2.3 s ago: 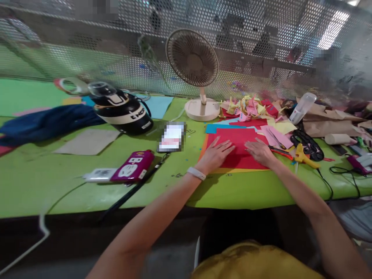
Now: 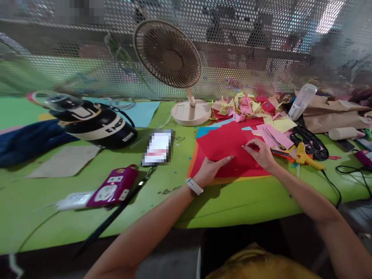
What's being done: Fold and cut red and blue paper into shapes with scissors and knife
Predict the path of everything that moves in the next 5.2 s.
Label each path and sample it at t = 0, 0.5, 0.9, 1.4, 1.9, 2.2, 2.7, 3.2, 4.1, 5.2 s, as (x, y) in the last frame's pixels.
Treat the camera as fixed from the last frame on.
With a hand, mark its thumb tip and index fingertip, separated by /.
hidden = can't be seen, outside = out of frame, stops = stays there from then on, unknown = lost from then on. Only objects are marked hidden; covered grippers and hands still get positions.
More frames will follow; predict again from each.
left hand: (232, 158)/(230, 150) (228, 152)/(228, 149) (229, 154)/(228, 149) (228, 152)/(224, 147) (228, 153)/(225, 148) (227, 152)/(224, 148) (228, 153)/(225, 148) (228, 153)/(225, 148) (223, 150)/(219, 146) (224, 152)/(219, 148)
right hand: (244, 146)/(247, 148) (238, 156)/(242, 142) (240, 152)/(240, 146) (241, 149)/(249, 154) (242, 147)/(251, 154) (242, 148)/(252, 154) (243, 147)/(252, 155) (243, 147)/(253, 155) (240, 150)/(238, 155) (246, 144)/(245, 153)

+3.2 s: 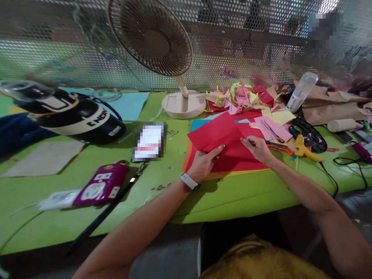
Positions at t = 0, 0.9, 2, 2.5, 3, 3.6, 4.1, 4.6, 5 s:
small red paper sheet: (215, 134) (216, 136) (215, 136) (214, 136) (210, 134) (209, 133) (221, 136) (230, 138) (229, 139)
left hand: (225, 146)/(221, 141) (220, 144)/(215, 139) (221, 146)/(215, 142) (220, 145)/(214, 142) (218, 144)/(213, 139) (217, 141)/(211, 136) (214, 142)/(204, 133) (218, 144)/(222, 135) (218, 150)/(230, 144)
right hand: (241, 140)/(251, 148) (237, 143)/(235, 148) (244, 137)/(243, 146) (248, 134)/(246, 146) (244, 138)/(245, 140) (242, 140)/(243, 143) (246, 145)/(248, 149) (247, 147)/(251, 149) (246, 147)/(251, 150)

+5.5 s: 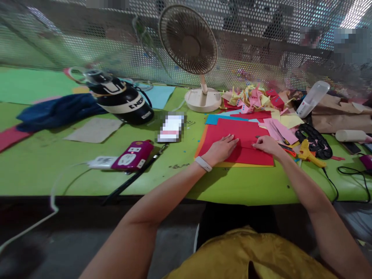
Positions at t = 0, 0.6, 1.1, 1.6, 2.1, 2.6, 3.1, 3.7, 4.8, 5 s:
left hand: (234, 147)/(240, 142) (236, 147)/(240, 142) (236, 147)/(239, 141) (236, 147)/(238, 141) (240, 156)/(241, 141) (241, 156)/(242, 140) (240, 152)/(238, 136) (240, 157)/(239, 139) (231, 157)/(228, 136) (223, 157)/(221, 136)
right hand: (252, 145)/(257, 149) (252, 145)/(258, 149) (252, 145)/(257, 149) (252, 145)/(257, 149) (252, 144)/(257, 149) (253, 144)/(258, 149) (254, 144)/(258, 149) (259, 144)/(263, 148) (249, 165)/(253, 147) (252, 164)/(253, 148)

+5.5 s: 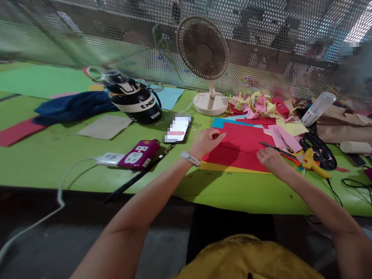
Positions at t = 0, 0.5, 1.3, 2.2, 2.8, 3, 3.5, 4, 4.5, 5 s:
right hand: (262, 156)/(258, 154) (259, 157)/(254, 156) (258, 141)/(252, 141) (252, 159)/(250, 154) (250, 147)/(253, 150) (250, 146)/(253, 149) (250, 145)/(253, 138) (251, 144)/(252, 139) (250, 147)/(251, 142) (249, 148)/(250, 142)

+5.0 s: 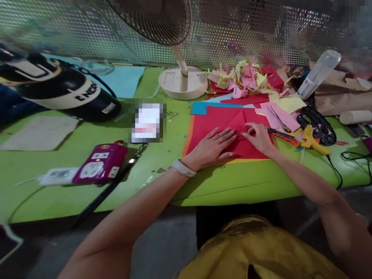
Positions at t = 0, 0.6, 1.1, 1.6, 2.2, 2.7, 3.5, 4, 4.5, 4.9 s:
left hand: (235, 155)/(239, 137) (235, 158)/(237, 137) (235, 158)/(237, 138) (234, 162)/(236, 138) (228, 165)/(231, 137) (215, 165)/(219, 138) (211, 164)/(216, 139) (210, 164)/(216, 139) (222, 145)/(215, 140) (246, 143)/(230, 148)
right hand: (242, 133)/(243, 126) (242, 133)/(243, 125) (243, 133)/(240, 125) (232, 159)/(232, 136) (233, 160)/(235, 135) (243, 157)/(243, 134) (223, 141)/(233, 143) (239, 143)/(252, 142) (243, 141)/(254, 142) (242, 141)/(255, 142)

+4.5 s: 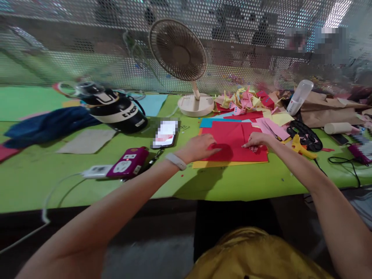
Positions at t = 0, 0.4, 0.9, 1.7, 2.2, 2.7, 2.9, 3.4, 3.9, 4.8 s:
orange and black utility knife: (282, 146) (282, 146) (275, 143) (264, 139) (256, 135) (255, 138) (255, 141) (256, 143) (257, 144) (254, 144)
left hand: (222, 151)/(217, 148) (243, 150)/(228, 154) (220, 152)/(204, 157) (234, 148)/(232, 135) (234, 157)/(234, 140) (232, 162)/(232, 143) (233, 164)/(232, 144) (233, 159)/(232, 141) (233, 160)/(233, 143) unknown
right hand: (240, 149)/(250, 150) (240, 149)/(250, 150) (241, 149)/(250, 150) (268, 143)/(270, 141) (261, 139)/(261, 136) (259, 141)/(259, 140) (259, 143)/(258, 142) (257, 147)/(253, 141) (259, 149)/(257, 144) (257, 147)/(252, 143)

